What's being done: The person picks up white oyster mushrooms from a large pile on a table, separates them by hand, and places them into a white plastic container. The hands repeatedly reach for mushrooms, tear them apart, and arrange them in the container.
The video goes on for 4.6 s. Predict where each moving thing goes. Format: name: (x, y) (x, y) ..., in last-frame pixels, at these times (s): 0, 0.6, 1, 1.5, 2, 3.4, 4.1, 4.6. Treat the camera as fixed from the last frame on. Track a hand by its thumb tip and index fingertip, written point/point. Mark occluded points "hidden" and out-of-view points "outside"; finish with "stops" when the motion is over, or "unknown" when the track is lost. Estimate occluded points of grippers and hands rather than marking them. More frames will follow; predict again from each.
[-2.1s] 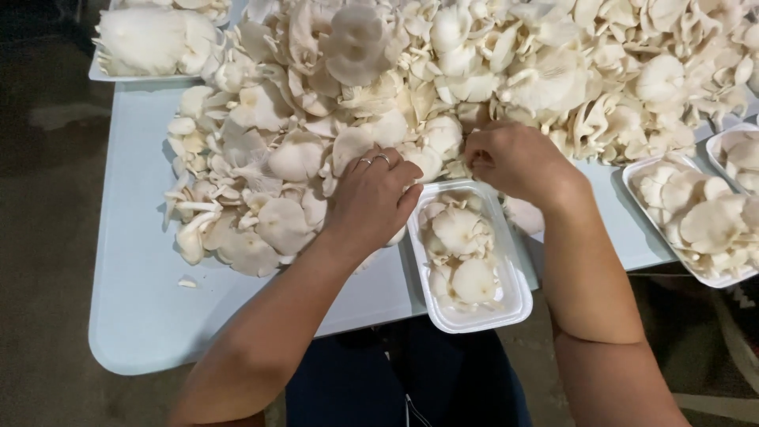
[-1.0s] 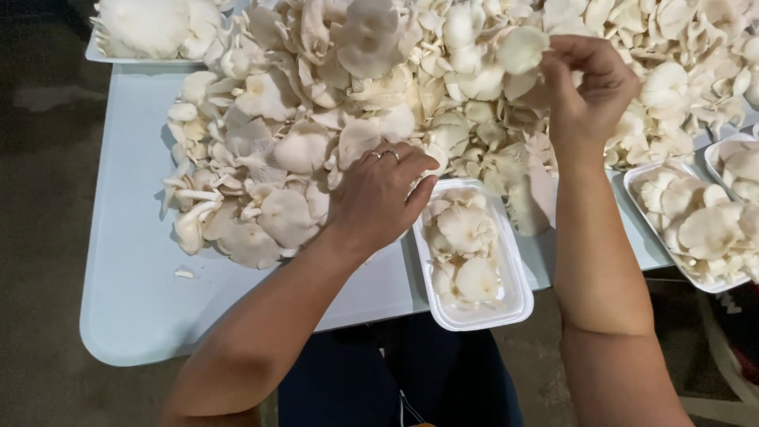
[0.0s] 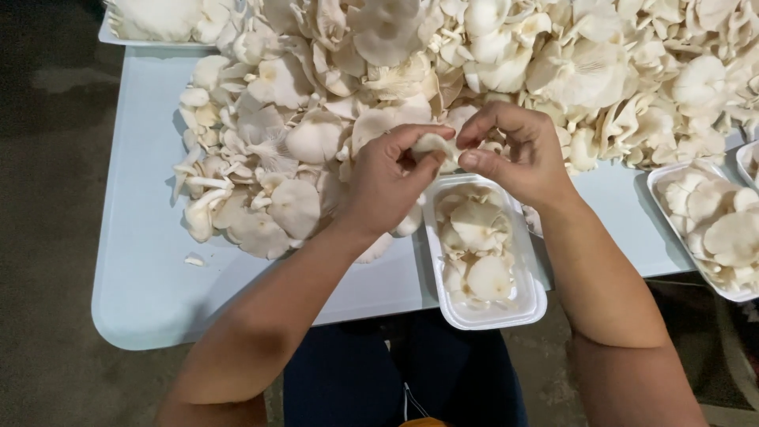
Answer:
small round white oyster mushroom: (435, 149) (451, 149) (445, 154) (449, 144) (457, 134) (454, 137) (455, 166) (469, 170)
left hand: (444, 150)/(450, 129) (430, 148)/(446, 120) (443, 160)/(442, 127) (449, 160)/(443, 114) (404, 129)/(433, 122) (429, 138)/(433, 159) (440, 162)/(460, 163) (458, 172)/(465, 156)
right hand: (455, 162)/(460, 140) (456, 142)/(453, 125) (454, 139)/(446, 127) (460, 140)/(467, 123) (466, 127)/(477, 117) (461, 134)/(471, 117) (482, 112)/(473, 110) (473, 130)/(459, 130)

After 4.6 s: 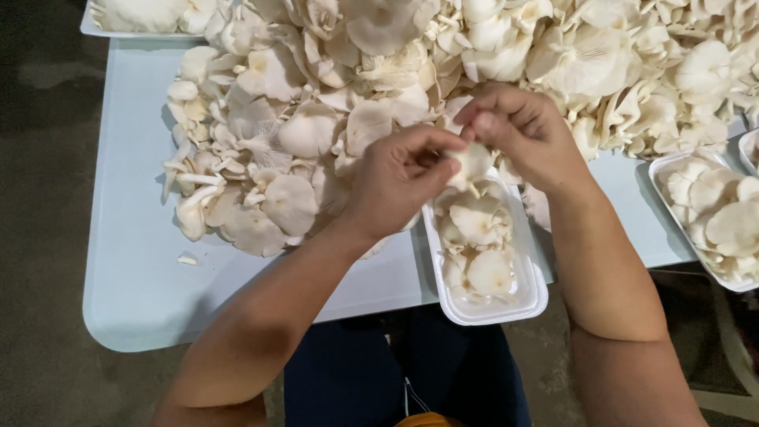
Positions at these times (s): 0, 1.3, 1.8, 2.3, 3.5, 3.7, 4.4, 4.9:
small round white oyster mushroom: (470, 163) (516, 104) (509, 113) (554, 190) (509, 266) stops
left hand: (459, 166)/(466, 149) (470, 272)/(497, 256) (462, 274)/(482, 267) (463, 280)/(483, 264) stops
right hand: (474, 122)/(459, 121) (522, 101)/(523, 78) (516, 109)/(516, 89) (575, 181)/(571, 174) (653, 115)/(648, 124) (637, 80)/(625, 94) (649, 101)/(625, 117) (670, 98)/(644, 118)

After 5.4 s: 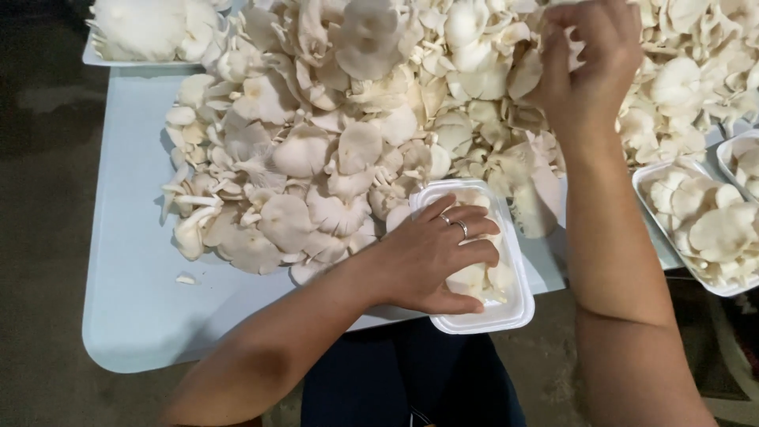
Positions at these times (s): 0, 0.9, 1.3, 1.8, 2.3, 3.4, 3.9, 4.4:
white oyster mushroom with split cap: hidden hidden hidden hidden hidden (483, 75) (468, 85) (466, 87)
left hand: (475, 307)/(486, 265) (439, 181)/(451, 165) (389, 144)/(389, 130) (403, 148)/(401, 132) (416, 159)/(418, 147) (411, 164)/(420, 150) (414, 168)/(424, 153) (416, 171)/(424, 153)
right hand: (559, 29)/(545, 27) (616, 40)/(651, 7) (460, 116)/(446, 103) (469, 140)/(460, 136) (474, 152)/(462, 145) (484, 90)/(495, 76) (475, 96)/(481, 79) (470, 101)/(478, 83)

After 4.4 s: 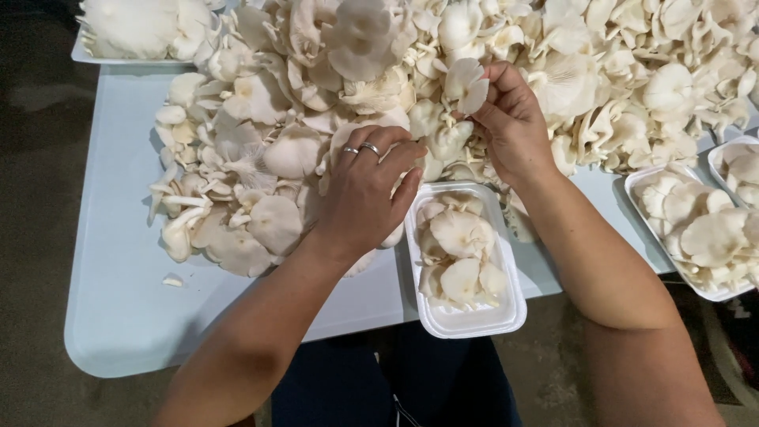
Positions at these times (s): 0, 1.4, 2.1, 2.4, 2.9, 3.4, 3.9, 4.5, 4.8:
white oyster mushroom with split cap: (466, 85) (420, 141) (419, 142) (411, 155) (413, 159) (409, 155) (449, 217) (494, 290) (493, 292)
left hand: (415, 168)/(423, 150) (413, 144)/(408, 127) (406, 141)/(401, 102) (425, 163)/(414, 117) (421, 171)/(419, 123) (410, 162)/(410, 120) (458, 209)/(468, 187) (482, 288)/(530, 282) (485, 298)/(507, 293)
right hand: (469, 100)/(477, 81) (454, 133)/(435, 127) (438, 138)/(438, 149) (434, 146)/(436, 167) (445, 136)/(441, 162) (454, 118)/(443, 139) (481, 100)/(467, 117) (471, 105)/(460, 120) (482, 95)/(469, 113)

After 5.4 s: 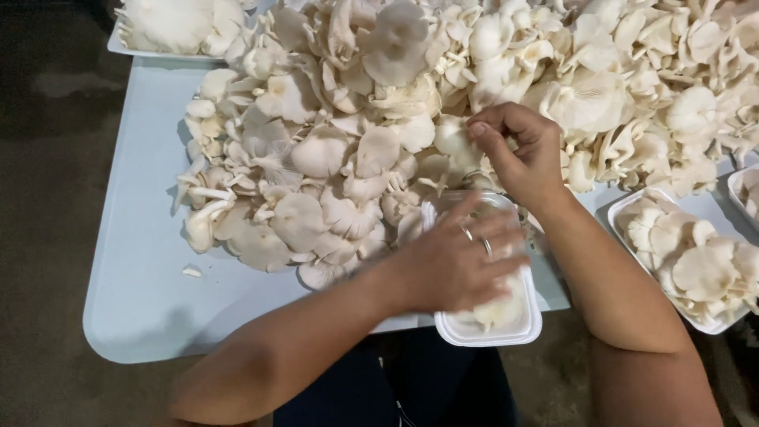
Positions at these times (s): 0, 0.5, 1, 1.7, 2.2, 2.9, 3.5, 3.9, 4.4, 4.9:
fan-shaped white oyster mushroom with notched edge: (453, 138) (456, 140) (464, 120) (446, 136) (449, 146) (453, 158) (485, 112) (447, 162) (439, 158) (459, 189)
left hand: (513, 287)/(525, 253) (414, 144)/(401, 119) (443, 159)/(451, 144) (446, 162)/(442, 147) (444, 172)/(440, 166) (442, 166)/(441, 165) (454, 166)/(458, 168) (446, 166)/(434, 123) (450, 172)/(439, 129) (451, 178)/(463, 162)
right hand: (468, 123)/(466, 126) (470, 124)/(468, 125) (457, 149)/(458, 133) (464, 157)/(464, 127) (470, 149)/(467, 136) (455, 163)/(455, 152) (499, 114)/(500, 110) (456, 168)/(453, 157) (454, 177)/(452, 135) (469, 137)/(460, 127)

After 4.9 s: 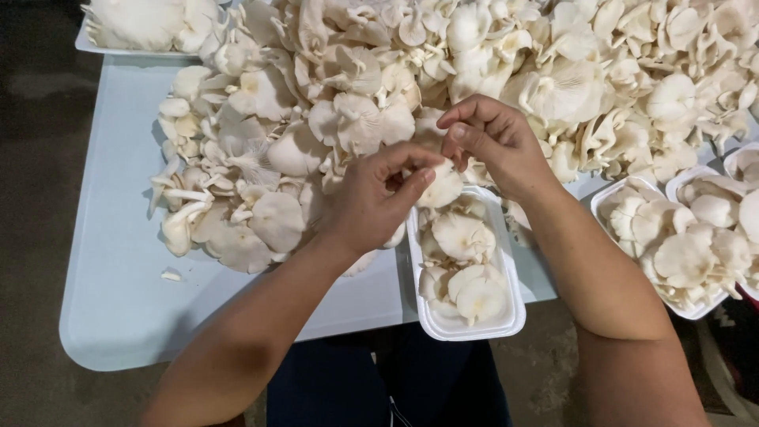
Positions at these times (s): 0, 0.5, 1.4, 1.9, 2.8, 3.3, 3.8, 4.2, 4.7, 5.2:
fan-shaped white oyster mushroom with notched edge: (440, 185) (492, 255) stops
left hand: (431, 174)/(442, 158) (479, 265)/(502, 242) (482, 261)/(492, 240) (486, 265)/(499, 240) (491, 271)/(504, 238) (491, 271)/(502, 240) (492, 277)/(507, 237) stops

